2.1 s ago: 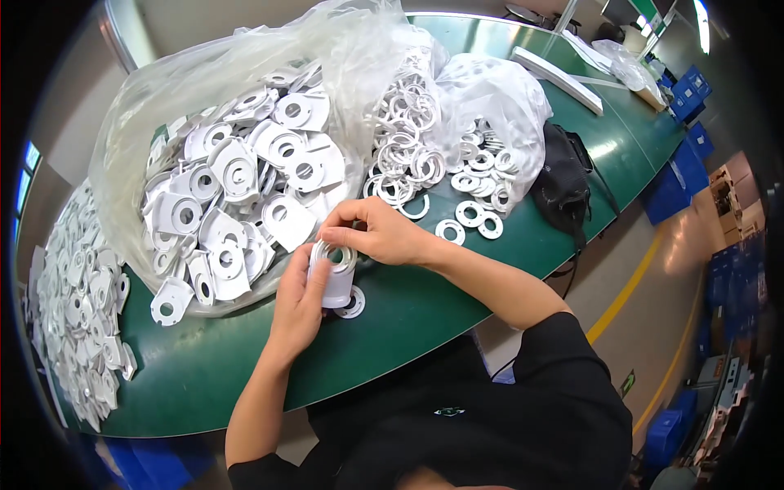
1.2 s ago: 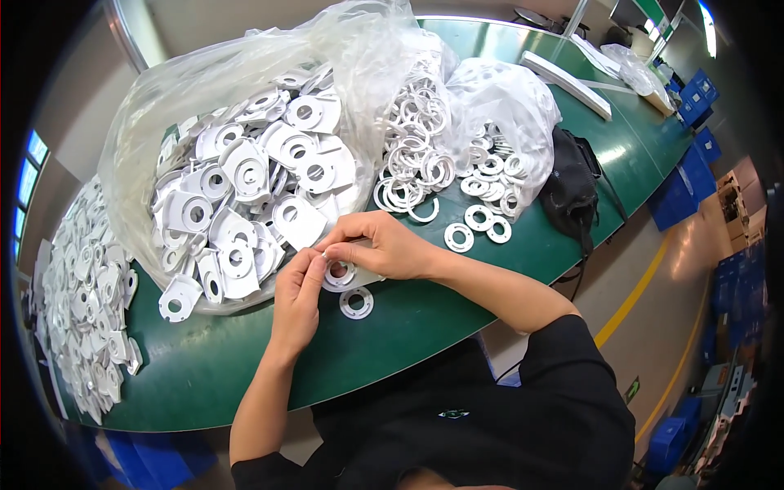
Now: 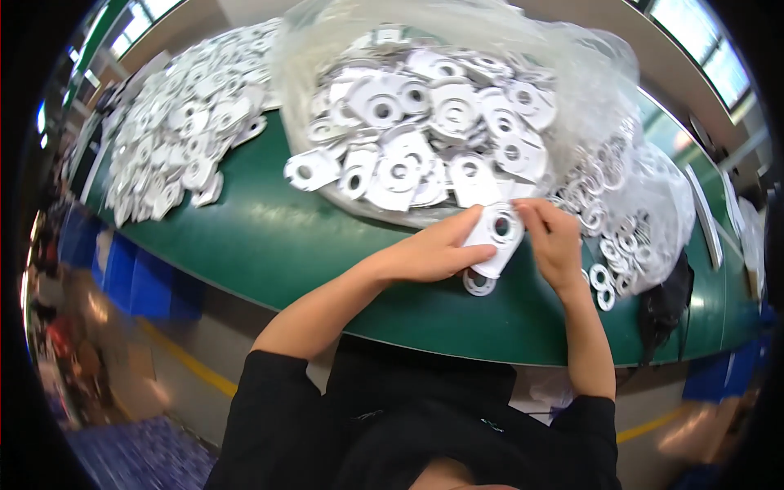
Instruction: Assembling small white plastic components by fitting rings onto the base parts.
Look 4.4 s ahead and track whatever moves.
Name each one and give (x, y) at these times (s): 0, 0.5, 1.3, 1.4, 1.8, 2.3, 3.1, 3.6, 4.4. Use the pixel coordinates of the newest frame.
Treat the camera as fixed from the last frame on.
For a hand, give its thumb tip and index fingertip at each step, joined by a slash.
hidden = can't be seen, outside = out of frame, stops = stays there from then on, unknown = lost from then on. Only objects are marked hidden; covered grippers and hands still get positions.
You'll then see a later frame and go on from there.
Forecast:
white plastic base plate: (311, 169) (311, 169) (320, 159) (317, 153) (457, 157) (501, 202) (478, 231) (483, 240) (490, 239)
flat white plastic ring: (479, 281) (479, 281) (479, 281) (479, 281) (479, 279) (564, 193) (483, 223) (486, 221) (495, 223)
left hand: (493, 244)/(493, 224) (212, 55)/(204, 64) (316, 173)/(318, 136) (319, 159)/(316, 136) (447, 160)/(448, 158) (464, 192)/(502, 215) (475, 200)/(488, 199) (484, 210)/(498, 219) (491, 239)/(501, 220)
right hand: (523, 212)/(518, 198) outside (538, 458)/outside (541, 431)/(531, 466) (487, 293)/(479, 266) (582, 201)/(545, 177) (480, 245)/(488, 206) (583, 188)/(584, 177) (612, 186)/(604, 181)

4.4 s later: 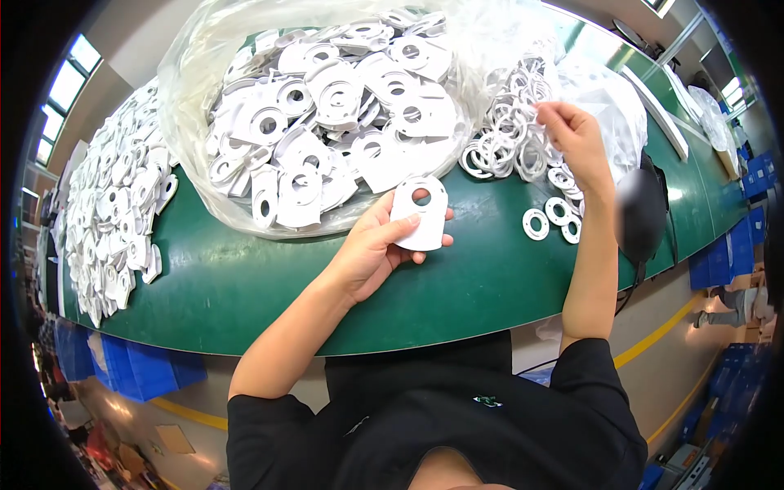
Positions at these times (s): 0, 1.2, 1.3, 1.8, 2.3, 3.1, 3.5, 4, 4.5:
white plastic base plate: (419, 216) (420, 214) (417, 213) (416, 214) (421, 225) (416, 189) (421, 211) (414, 217) (423, 205)
thin white split ring: (534, 125) (427, 191) (423, 190) (422, 193) (431, 207) (406, 179) (415, 211) (407, 210) (427, 185)
left hand: (418, 216)/(427, 190) (428, 229)/(429, 184) (426, 228)/(426, 183) (420, 213)/(425, 184) (425, 222)/(432, 196) (398, 191)/(414, 185) (400, 192)/(415, 204) (398, 190)/(397, 203) (428, 219)/(410, 205)
right hand: (542, 112)/(532, 109) (444, 169)/(433, 165) (441, 173)/(434, 170) (434, 183)/(442, 183) (432, 182)/(425, 176) (438, 163)/(423, 168) (432, 185)/(424, 184) (422, 197)/(425, 198) (430, 171)/(444, 188)

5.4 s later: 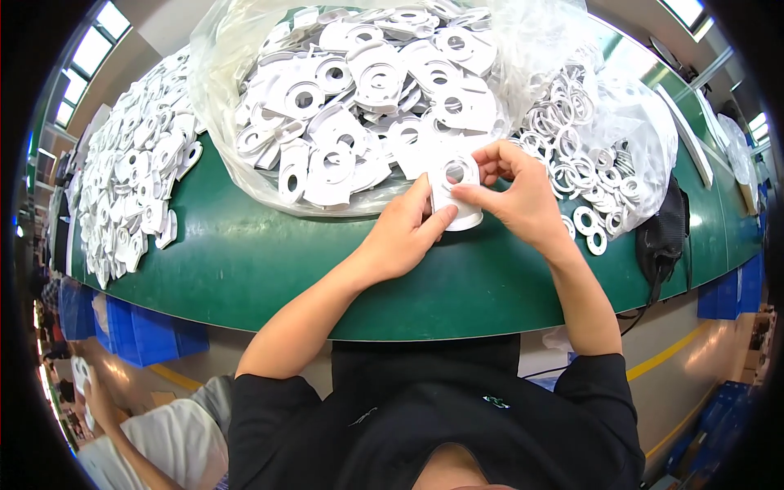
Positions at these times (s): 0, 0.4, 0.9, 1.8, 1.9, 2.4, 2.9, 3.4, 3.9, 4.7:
white plastic base plate: (456, 195) (466, 203) (465, 196) (480, 174) (476, 176) (480, 169) (468, 171) (464, 168) (462, 195) hidden
thin white split ring: (457, 174) (463, 183) (464, 176) (480, 163) (476, 165) (481, 162) (468, 160) (466, 159) (463, 178) hidden
left hand: (453, 211)/(449, 187) (461, 215)/(458, 189) (461, 213)/(453, 190) (470, 208)/(451, 179) (469, 208)/(451, 181) (477, 209)/(455, 180) (470, 206)/(446, 181) (468, 206)/(445, 183) (452, 216)/(438, 203) (245, 250)/(237, 221)
right hand: (462, 183)/(479, 170) (466, 176)/(482, 173) (475, 163)/(480, 166) (489, 156)/(489, 152) (481, 162)/(482, 152) (497, 153)/(492, 143) (485, 166)/(476, 141) (476, 176)/(472, 145) (487, 152)/(477, 152) (482, 161)/(475, 156)

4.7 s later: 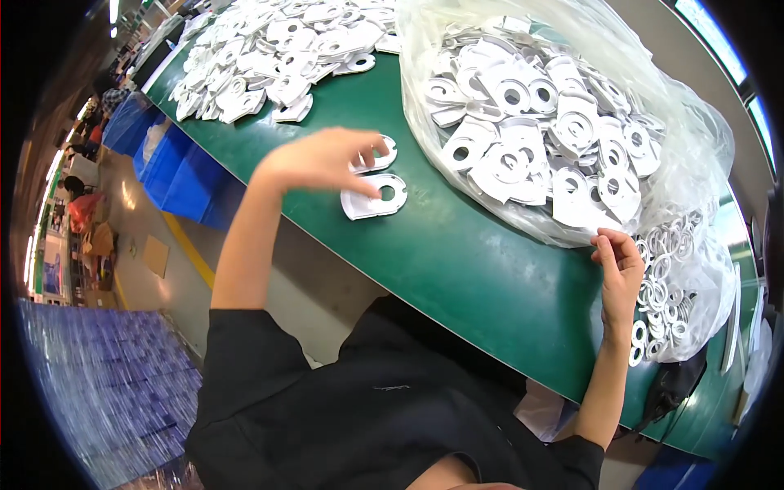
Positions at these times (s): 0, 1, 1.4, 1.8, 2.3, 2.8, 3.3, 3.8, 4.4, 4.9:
white plastic base plate: (374, 196) (587, 238) (582, 233) (581, 235) (580, 234) (584, 246) (582, 239) (569, 255) stops
flat white plastic ring: hidden hidden hidden hidden hidden (665, 246) (632, 235) (572, 241) stops
thin white split ring: hidden hidden hidden hidden hidden hidden hidden hidden (659, 258) (595, 253)
left hand: (372, 178)/(377, 148) (562, 174)/(599, 228) (554, 174)/(594, 223) (559, 186)/(595, 220) (560, 204)/(591, 223) (570, 263)/(583, 186) (575, 261)/(565, 179) (571, 235)/(576, 243) (572, 242)/(574, 242) (568, 269)/(577, 237)
right hand: (602, 238)/(597, 231) (640, 294)/(653, 290) (646, 314)/(667, 289) (649, 316)/(669, 288) (691, 296)/(700, 280) (681, 250)/(693, 234) (645, 242)/(656, 220) (607, 245)/(616, 232) (659, 264)/(661, 266) (625, 249)/(617, 230)

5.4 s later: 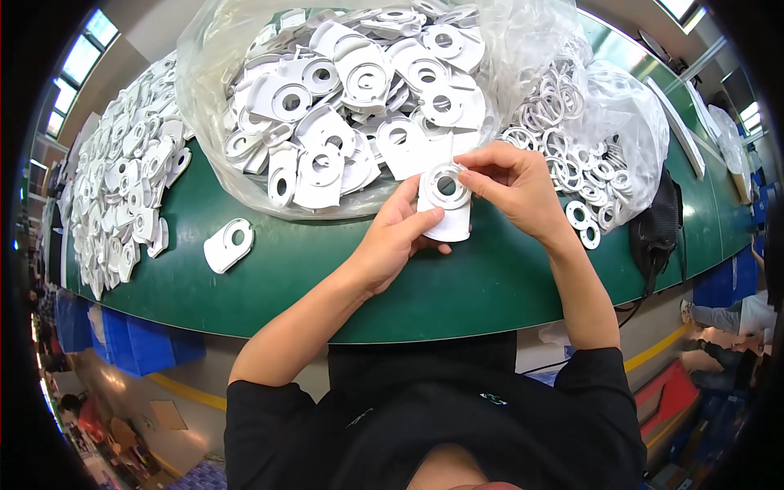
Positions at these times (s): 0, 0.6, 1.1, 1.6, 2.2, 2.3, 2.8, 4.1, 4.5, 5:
white plastic base plate: (445, 205) (448, 219) (437, 193) (453, 205) (441, 184) (447, 195) (419, 182) hidden hidden hidden
white plastic base plate: (228, 245) (228, 245) (228, 245) (228, 245) (228, 245) (228, 245) (228, 245) (366, 218) (436, 224) (435, 198)
thin white split ring: (447, 186) (456, 203) (428, 173) (439, 207) (438, 169) (445, 179) (418, 164) hidden hidden hidden
flat white plastic ring: (555, 225) (555, 225) (555, 225) (555, 225) (555, 225) (555, 225) (555, 225) (482, 194) (431, 205) (433, 176)
left hand: (445, 210)/(445, 178) (450, 218)/(452, 190) (417, 184)/(424, 194) (422, 186)/(432, 204) (448, 206)/(424, 178) (454, 217)/(430, 184) (407, 187)/(402, 174) (347, 161)/(353, 173) (427, 164)/(432, 180) (417, 174)/(441, 174)
right hand: (465, 178)/(457, 164) (459, 183)/(453, 181) (459, 164)/(448, 164) (456, 183)/(444, 175) (455, 165)/(454, 169) (454, 165)/(457, 171) (472, 158)/(464, 165) (494, 188)/(489, 177) (446, 196)/(440, 188) (448, 178)/(455, 154)

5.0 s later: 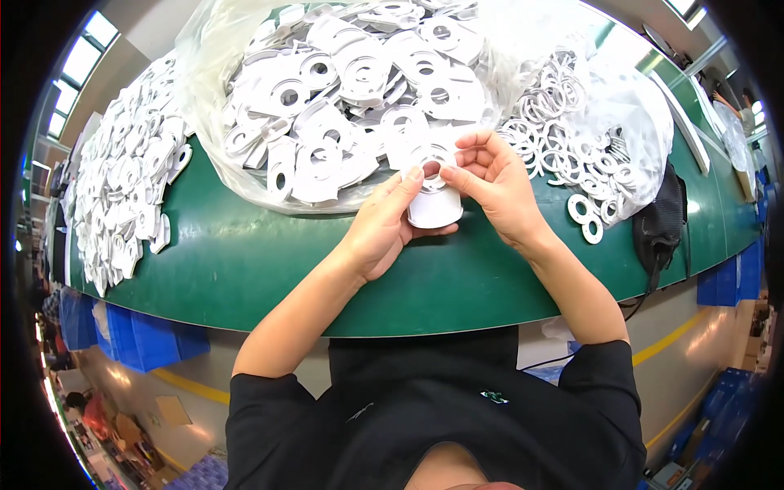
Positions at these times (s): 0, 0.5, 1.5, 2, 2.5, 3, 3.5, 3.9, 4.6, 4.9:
white plastic base plate: (432, 190) (430, 193) (432, 192) (433, 193) (398, 164) (417, 182) (391, 171) (403, 185) (434, 197) (433, 201)
flat white plastic ring: (431, 168) (430, 172) (431, 172) (433, 176) (392, 147) (410, 162) (388, 155) (405, 168) hidden hidden
thin white split ring: hidden hidden hidden hidden hidden (540, 100) (443, 171) (445, 200) (441, 181) (440, 184)
left hand: (415, 166)/(440, 166) (383, 151)/(449, 171) (435, 196)/(449, 172) (424, 170)/(451, 171) (363, 142)/(411, 150) (407, 164)/(429, 167) (420, 166)/(413, 152) (437, 195)/(415, 159) (435, 207)/(445, 171) (435, 194)/(447, 175)
right hand: (447, 170)/(454, 146) (446, 168)/(446, 150) (455, 161)/(444, 151) (456, 162)/(445, 152) (536, 141)/(547, 127) (549, 110)/(546, 104) (467, 176)/(465, 169) (454, 186)/(449, 173) (458, 160)/(460, 167) (452, 165)/(456, 173)

